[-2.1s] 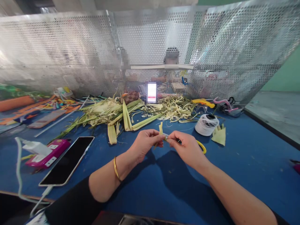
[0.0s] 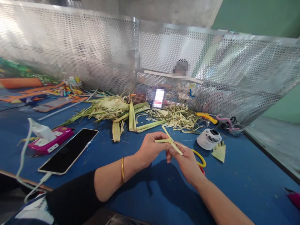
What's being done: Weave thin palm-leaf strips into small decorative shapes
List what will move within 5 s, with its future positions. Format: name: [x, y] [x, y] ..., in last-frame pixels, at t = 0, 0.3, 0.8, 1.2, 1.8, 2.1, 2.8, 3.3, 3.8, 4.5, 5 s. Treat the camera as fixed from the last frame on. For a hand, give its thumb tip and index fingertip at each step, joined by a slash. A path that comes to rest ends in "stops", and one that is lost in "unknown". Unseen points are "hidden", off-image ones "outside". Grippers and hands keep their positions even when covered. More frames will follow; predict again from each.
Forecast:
cross-shaped woven palm-leaf piece: [170, 141] [170, 142] [168, 140] [172, 140] [171, 147] [171, 151] [169, 141] [169, 142] [169, 143] [170, 148] [172, 150]
left hand: [179, 146]/[171, 145] [181, 148]/[173, 146] [178, 144]/[171, 140] [167, 139]/[170, 135] [176, 143]/[174, 147] [175, 146]/[174, 150] [174, 144]/[170, 141] [173, 142]/[169, 140] [172, 142]/[170, 140] [176, 145]/[173, 149] [174, 150]/[174, 152]
right hand: [167, 147]/[168, 156] [168, 149]/[168, 156] [176, 143]/[175, 138] [178, 141]/[178, 144] [175, 144]/[173, 148] [175, 145]/[174, 148] [171, 150]/[168, 151] [173, 152]/[168, 155] [172, 153]/[167, 156] [173, 144]/[173, 148] [174, 143]/[174, 149]

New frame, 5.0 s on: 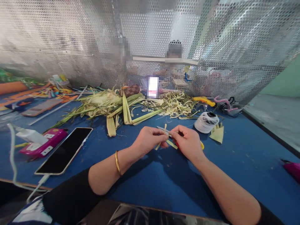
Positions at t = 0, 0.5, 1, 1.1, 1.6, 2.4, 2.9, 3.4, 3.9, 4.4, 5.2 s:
cross-shaped woven palm-leaf piece: [167, 138] [162, 129] [164, 133] [163, 133] [161, 130] [167, 144] [164, 135] [163, 128] [153, 124] [158, 144] [158, 144]
pale green palm-leaf strip: hidden hidden hidden hidden hidden hidden hidden hidden hidden [186, 110] [161, 122]
left hand: [169, 138]/[170, 140] [166, 130]/[165, 129] [166, 135]/[163, 131] [166, 135]/[162, 131] [166, 129]/[164, 130] [171, 139]/[170, 144] [168, 135]/[165, 140] [166, 125]/[163, 130] [153, 129]/[155, 131] [151, 144]/[149, 127] [170, 126]/[166, 132]
right hand: [170, 131]/[170, 137] [161, 144]/[157, 140] [159, 149]/[157, 148] [158, 149]/[155, 147] [168, 132]/[169, 138] [168, 133]/[168, 133] [169, 131]/[168, 134] [168, 131]/[163, 137] [179, 119]/[181, 120] [186, 111]/[184, 110] [167, 138]/[162, 135]

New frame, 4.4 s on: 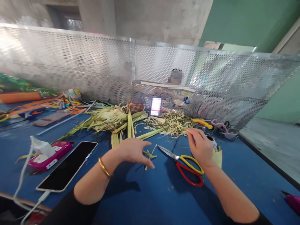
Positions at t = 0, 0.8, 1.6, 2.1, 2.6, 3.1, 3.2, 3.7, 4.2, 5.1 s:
red and yellow scissors: [182, 162] [182, 162] [182, 162] [182, 162] [182, 162] [182, 162] [182, 162] [182, 161] [181, 156] [185, 149]
pale green palm-leaf strip: [187, 133] [165, 143] [177, 152] [180, 148] [177, 145] [180, 148] [181, 148] [162, 141] [157, 137] [160, 136]
left hand: [155, 164]/[153, 146] [173, 148]/[169, 153] [175, 162]/[171, 165] [173, 156]/[171, 154] [168, 143]/[168, 147] [183, 150]/[180, 151] [186, 152]/[183, 154] [171, 134]/[171, 137] [165, 130]/[164, 133] [166, 134]/[164, 138]
right hand: [187, 134]/[185, 132] [171, 159]/[166, 156] [183, 141]/[183, 146] unknown

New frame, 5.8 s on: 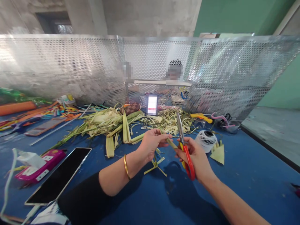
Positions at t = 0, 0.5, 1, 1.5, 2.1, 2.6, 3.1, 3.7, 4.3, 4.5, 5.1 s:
red and yellow scissors: [184, 147] [198, 141] [204, 140] [185, 149] [191, 144] [188, 149] [186, 151] [182, 148] [178, 150] stops
pale green palm-leaf strip: [171, 142] [185, 136] [190, 133] [175, 148] [178, 148] [163, 128] [164, 131] [161, 139] [165, 149] [164, 151] [167, 145]
small palm-leaf scraps: [157, 152] [159, 146] hidden hidden hidden hidden hidden hidden hidden hidden hidden
left hand: [170, 134]/[166, 135] [152, 143]/[159, 145] [168, 109]/[174, 101] [173, 147]/[174, 150] [176, 149]/[174, 153] [164, 130]/[162, 134] [166, 133]/[164, 137] [169, 133]/[167, 136] [170, 148]/[166, 152] [169, 149]/[166, 152] [176, 152]/[169, 157]
right hand: [173, 149]/[179, 142] [186, 140]/[191, 135] [189, 137]/[196, 133] [173, 152]/[176, 144] [179, 144]/[183, 138] [176, 149]/[179, 143] [175, 149]/[177, 146] [182, 151]/[184, 144] [170, 165]/[163, 161] [168, 171]/[161, 170] [175, 164]/[168, 166]

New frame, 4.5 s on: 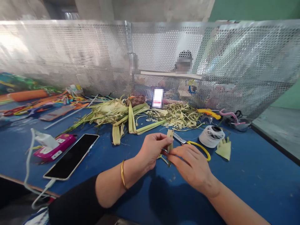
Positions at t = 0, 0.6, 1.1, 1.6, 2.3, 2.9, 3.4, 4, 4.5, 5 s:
pale green palm-leaf strip: [170, 141] [172, 135] [178, 137] [179, 137] [174, 137] [174, 137] [176, 137] [181, 138] [182, 139] [178, 138]
left hand: [174, 139]/[171, 142] [182, 143]/[174, 146] [181, 144]/[176, 144] [181, 145]/[178, 145] [180, 142]/[174, 146] [180, 144]/[175, 146] [180, 144]/[177, 147] [185, 149]/[179, 147] [185, 147]/[179, 147] [180, 144]/[177, 147]
right hand: [172, 160]/[165, 159] [180, 153]/[173, 154] [179, 147]/[180, 151] [179, 146]/[183, 143] [181, 149]/[177, 152] [179, 147]/[177, 151] [179, 147]/[179, 152] [181, 146]/[185, 144] stops

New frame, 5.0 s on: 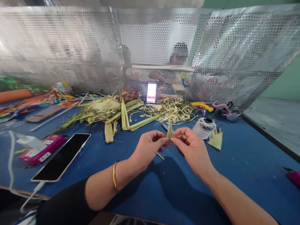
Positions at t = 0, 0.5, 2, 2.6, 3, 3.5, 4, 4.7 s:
pale green palm-leaf strip: [170, 132] [165, 130] [167, 131] [165, 131] [164, 129] [164, 130] [167, 132] [164, 131]
right hand: [172, 138]/[174, 137] [171, 141]/[170, 142] [173, 139]/[172, 142] [173, 140]/[175, 138] [172, 139]/[171, 141] [173, 139]/[171, 143] [173, 139]/[175, 138] [172, 140]/[170, 142]

